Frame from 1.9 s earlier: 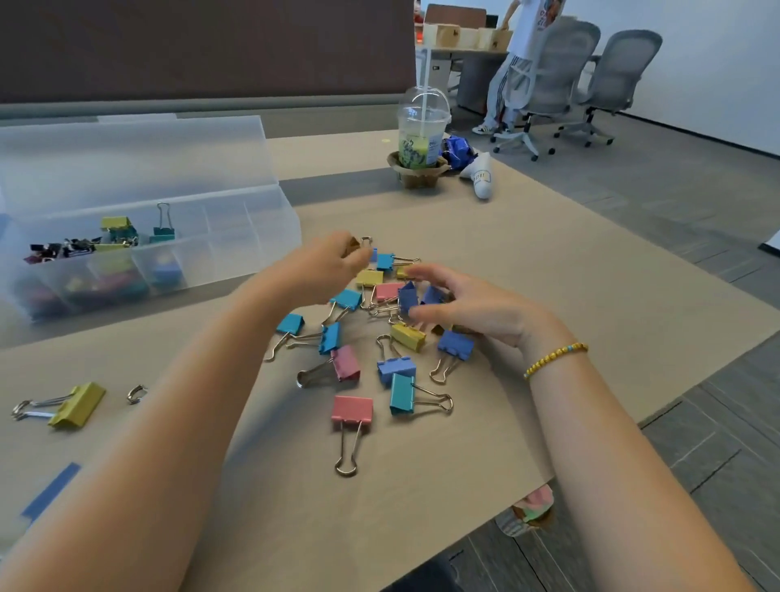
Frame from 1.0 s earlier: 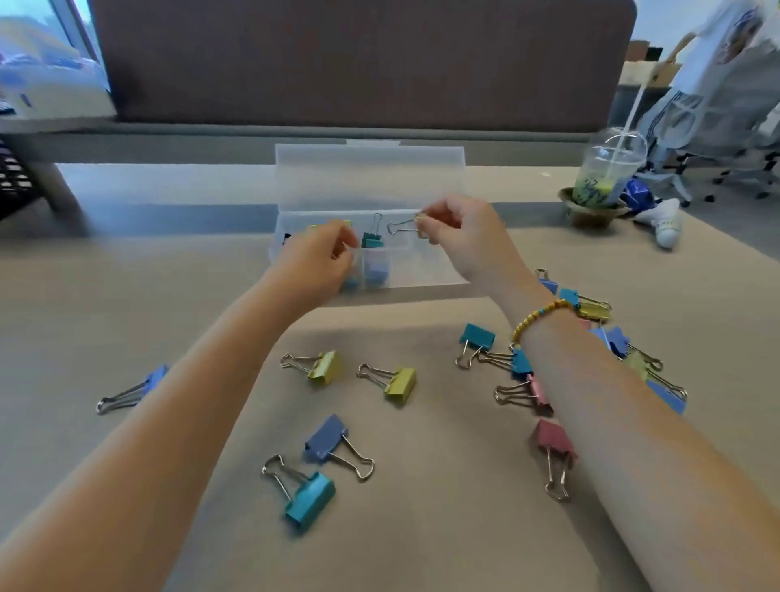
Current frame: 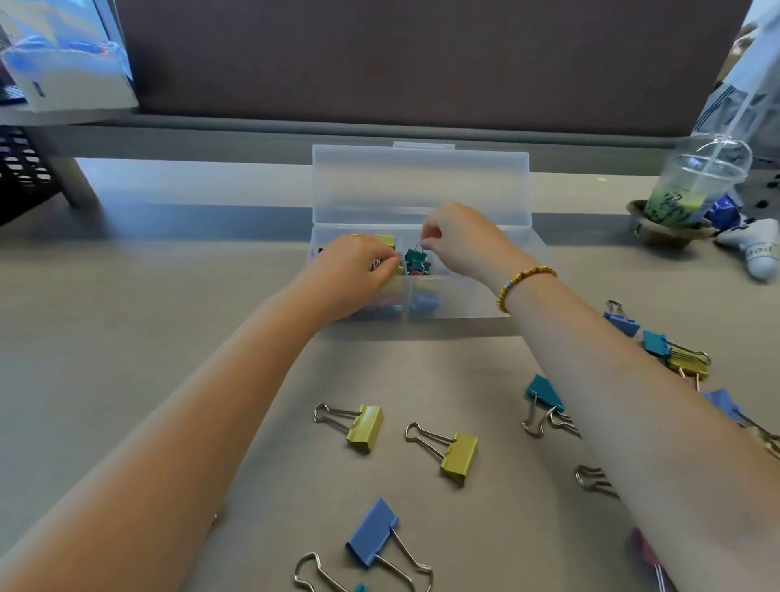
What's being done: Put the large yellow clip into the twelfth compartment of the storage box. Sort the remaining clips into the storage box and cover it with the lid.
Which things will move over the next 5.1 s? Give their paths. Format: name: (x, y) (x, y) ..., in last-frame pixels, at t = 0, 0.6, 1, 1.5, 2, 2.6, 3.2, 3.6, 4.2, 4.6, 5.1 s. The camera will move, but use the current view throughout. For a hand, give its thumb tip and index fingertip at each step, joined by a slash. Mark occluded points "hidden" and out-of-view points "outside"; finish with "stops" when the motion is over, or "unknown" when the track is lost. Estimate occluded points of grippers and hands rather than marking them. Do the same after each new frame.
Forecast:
small yellow binder clip: (397, 267) (387, 269) (387, 270) (389, 272) (387, 288) (393, 291) stops
left hand: (395, 254)/(398, 261) (364, 243)/(378, 246) (382, 256)/(386, 255) (384, 259)/(389, 254) (357, 255)/(372, 263) (363, 249)/(382, 251) (345, 250)/(385, 254) (356, 251)/(386, 256) (358, 248)/(383, 252) (343, 235)/(380, 238) (262, 294)/(289, 291)
right hand: (422, 237)/(422, 243) (449, 230)/(429, 219) (447, 234)/(416, 220) (405, 249)/(409, 254) (379, 270)/(380, 264) (413, 268)/(415, 261) (392, 237)/(391, 234) (394, 233)/(385, 234) (394, 252)/(399, 259) (384, 238)/(389, 244) (317, 300)/(306, 309)

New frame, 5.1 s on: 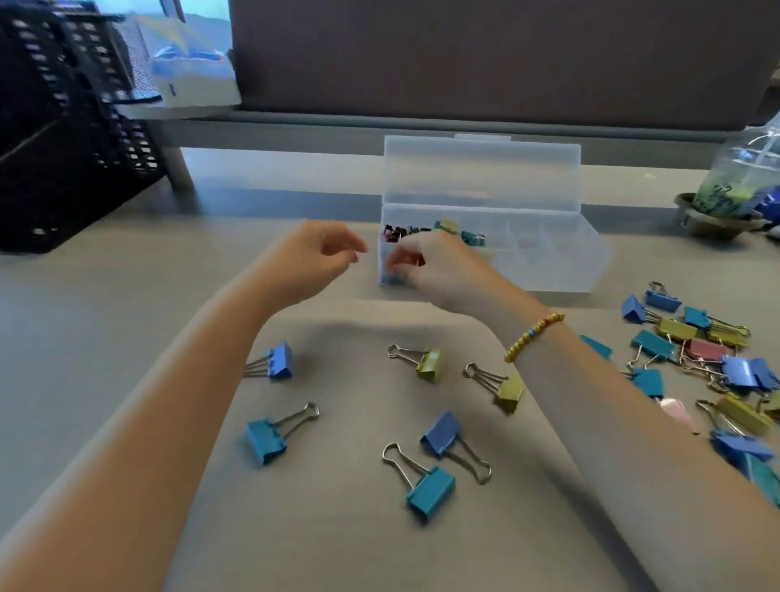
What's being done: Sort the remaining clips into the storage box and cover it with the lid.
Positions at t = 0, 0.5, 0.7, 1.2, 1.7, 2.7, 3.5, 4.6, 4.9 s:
medium blue binder clip: (279, 360) (284, 357) (293, 334) (328, 261) (443, 183) (453, 195) (454, 202) (546, 215) (532, 224)
medium teal binder clip: (264, 441) (264, 441) (266, 442) (284, 428) (381, 323) (491, 218) hidden (496, 240) (496, 240)
left hand: (350, 253)/(370, 252) (284, 377)/(279, 347) (299, 354)/(284, 329) (329, 260)/(335, 278) (438, 173)/(441, 179) (455, 186)/(451, 176) (453, 195)/(450, 187) (491, 227)/(513, 226) (483, 229)/(508, 225)
right hand: (393, 260)/(382, 268) (304, 410)/(297, 382) (277, 436)/(274, 404) (328, 407)/(307, 386) (396, 326)/(398, 335) (500, 222)/(504, 232) (489, 240)/(493, 244) (543, 189)/(551, 204) (525, 195)/(538, 210)

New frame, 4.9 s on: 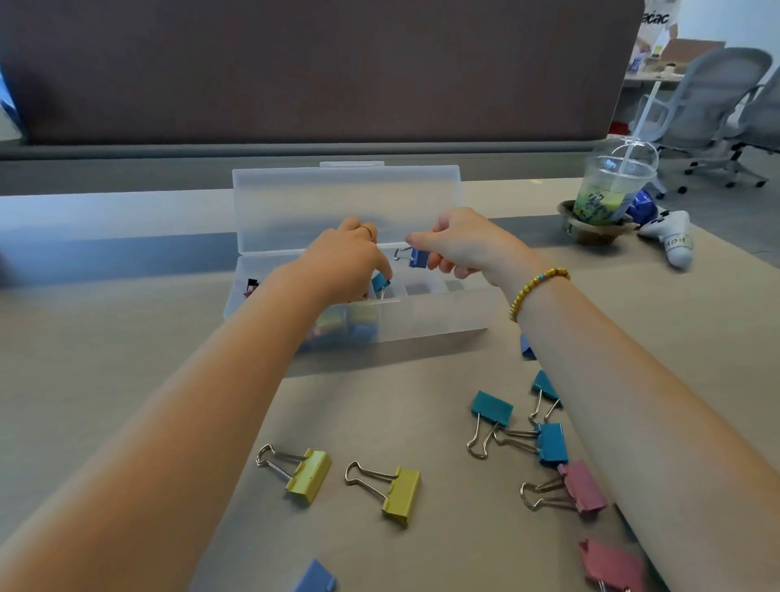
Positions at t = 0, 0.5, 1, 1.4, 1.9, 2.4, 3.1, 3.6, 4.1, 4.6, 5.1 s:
medium blue binder clip: (419, 258) (393, 289) stops
large yellow binder clip: (308, 475) (308, 475) (308, 475) (308, 475) (330, 423) (364, 226) hidden hidden hidden hidden (370, 249)
large yellow binder clip: (402, 494) (402, 494) (402, 494) (402, 494) (407, 474) (440, 272) (384, 285) (374, 280) (417, 266) (387, 287) (382, 294)
left hand: (367, 270)/(396, 260) (346, 262)/(381, 254) (341, 242)/(364, 242) (333, 464)/(338, 430) (343, 442)/(326, 411) (370, 225)/(384, 223) (358, 267)/(382, 266) (346, 273)/(381, 268) (349, 271)/(381, 267) (348, 274)/(381, 269) (362, 266)/(366, 217)
right hand: (404, 230)/(422, 244) (367, 276)/(394, 278) (376, 277)/(395, 269) (350, 387)/(368, 377) (362, 469)/(379, 453) (427, 249)/(422, 269) (395, 255)/(401, 261) (364, 286)/(387, 288) (401, 248)/(414, 261) (378, 277)/(387, 278) (368, 220)/(370, 246)

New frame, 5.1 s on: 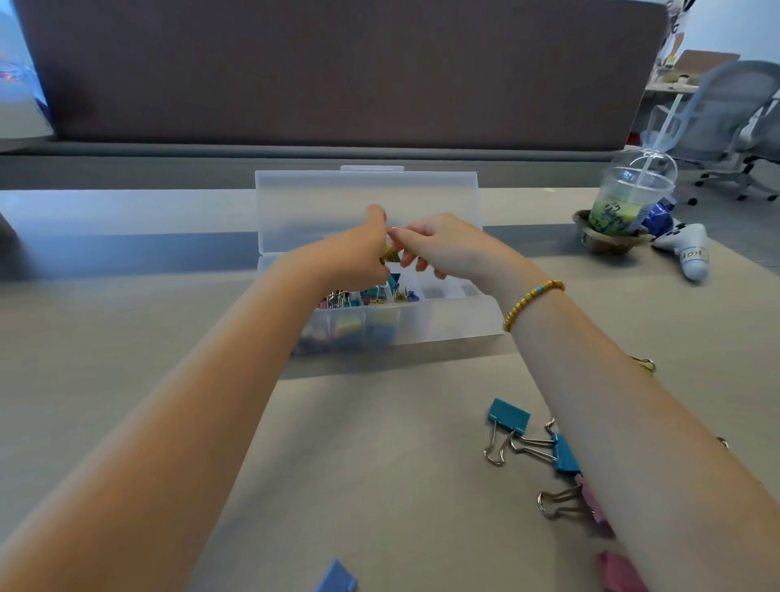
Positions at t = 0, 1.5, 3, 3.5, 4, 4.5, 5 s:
large yellow binder clip: (390, 253) (403, 293) (401, 294) hidden hidden hidden hidden
large blue binder clip: (336, 579) (336, 579) (336, 579) (336, 579) (336, 579) (342, 475) (387, 439)
large teal binder clip: outside outside outside outside outside (341, 507) (320, 495)
left hand: (381, 269)/(386, 221) (358, 256)/(383, 253) (360, 265)/(386, 269) (349, 327)/(358, 332) outside/(324, 438) (311, 461)/(312, 404) (329, 516)/(324, 471)
right hand: (390, 224)/(390, 250) (394, 269)/(391, 265) (404, 281)/(391, 281) (411, 308)/(379, 317) (375, 447)/(367, 443) (335, 484)/(326, 443) (362, 449)/(361, 416)

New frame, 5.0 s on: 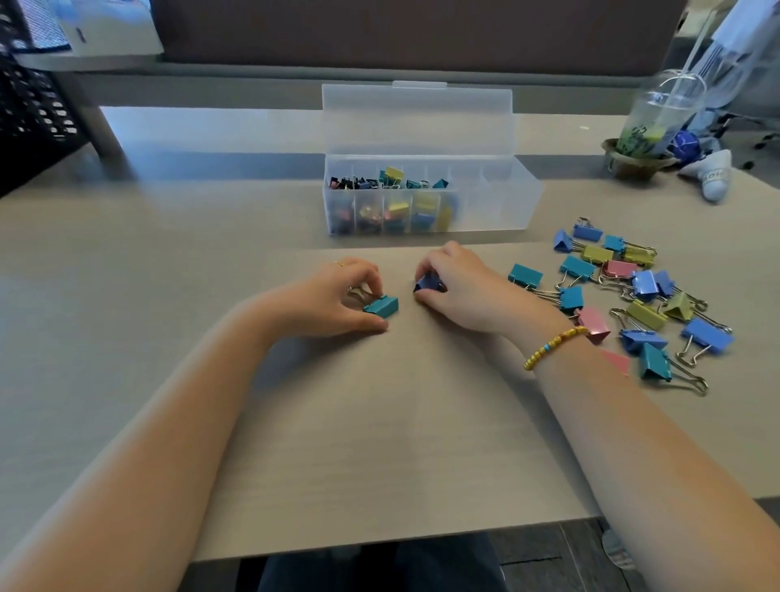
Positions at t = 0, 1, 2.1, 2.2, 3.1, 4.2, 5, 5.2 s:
large blue binder clip: (429, 282) (472, 128) (466, 147) (462, 153) (445, 189) (439, 172) (449, 164) (449, 164)
large teal binder clip: (381, 306) (426, 148) (434, 163) (432, 163) (422, 148) (410, 154) (435, 124) (458, 130)
left hand: (387, 323)/(383, 295) (441, 171)/(433, 151) (452, 197)/(428, 172) (453, 196)/(427, 172) (420, 157)/(420, 160) (411, 153)/(414, 148) (445, 137)/(432, 138) (442, 146)/(431, 151)
right hand: (410, 286)/(408, 270) (463, 130)/(464, 136) (457, 152)/(461, 158) (452, 159)/(453, 163) (446, 183)/(438, 185) (437, 161)/(440, 165) (440, 130)/(432, 134) (456, 127)/(452, 134)

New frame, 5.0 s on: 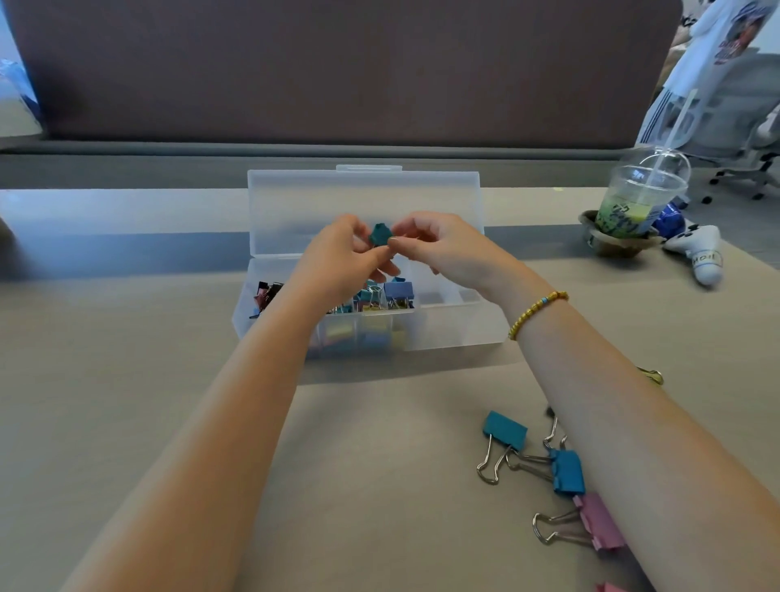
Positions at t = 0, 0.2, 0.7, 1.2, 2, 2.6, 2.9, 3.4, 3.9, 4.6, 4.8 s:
large teal binder clip: (380, 234) (413, 235) (404, 274) (394, 284) (394, 282) (394, 282) (394, 282) (394, 282) (394, 282) (394, 282) hidden
teal binder clip: (505, 430) (505, 430) (505, 430) (505, 430) (505, 430) (480, 385) (483, 356) (356, 236) (359, 248) (361, 261) (352, 253)
teal binder clip: (565, 409) (565, 409) (565, 409) (565, 409) (565, 409) (539, 383) (543, 384) (475, 248) (396, 296) (401, 300) (401, 300)
left hand: (397, 241)/(381, 242) (394, 251)/(382, 254) (384, 271)/(392, 267) (370, 260)/(385, 271) (523, 484)/(495, 403) (484, 401)/(471, 364) (489, 369)/(485, 363) (383, 226)/(387, 231) (376, 249)/(381, 253) (354, 264)/(376, 249) (341, 256)/(368, 241)
right hand: (389, 234)/(381, 235) (412, 226)/(408, 231) (401, 266)/(401, 267) (382, 274)/(399, 267) (543, 412)/(520, 382) (530, 399)/(510, 367) (518, 393)/(521, 372) (468, 246)/(450, 224) (401, 294)/(389, 283) (448, 265)/(407, 263) (416, 277)/(372, 268)

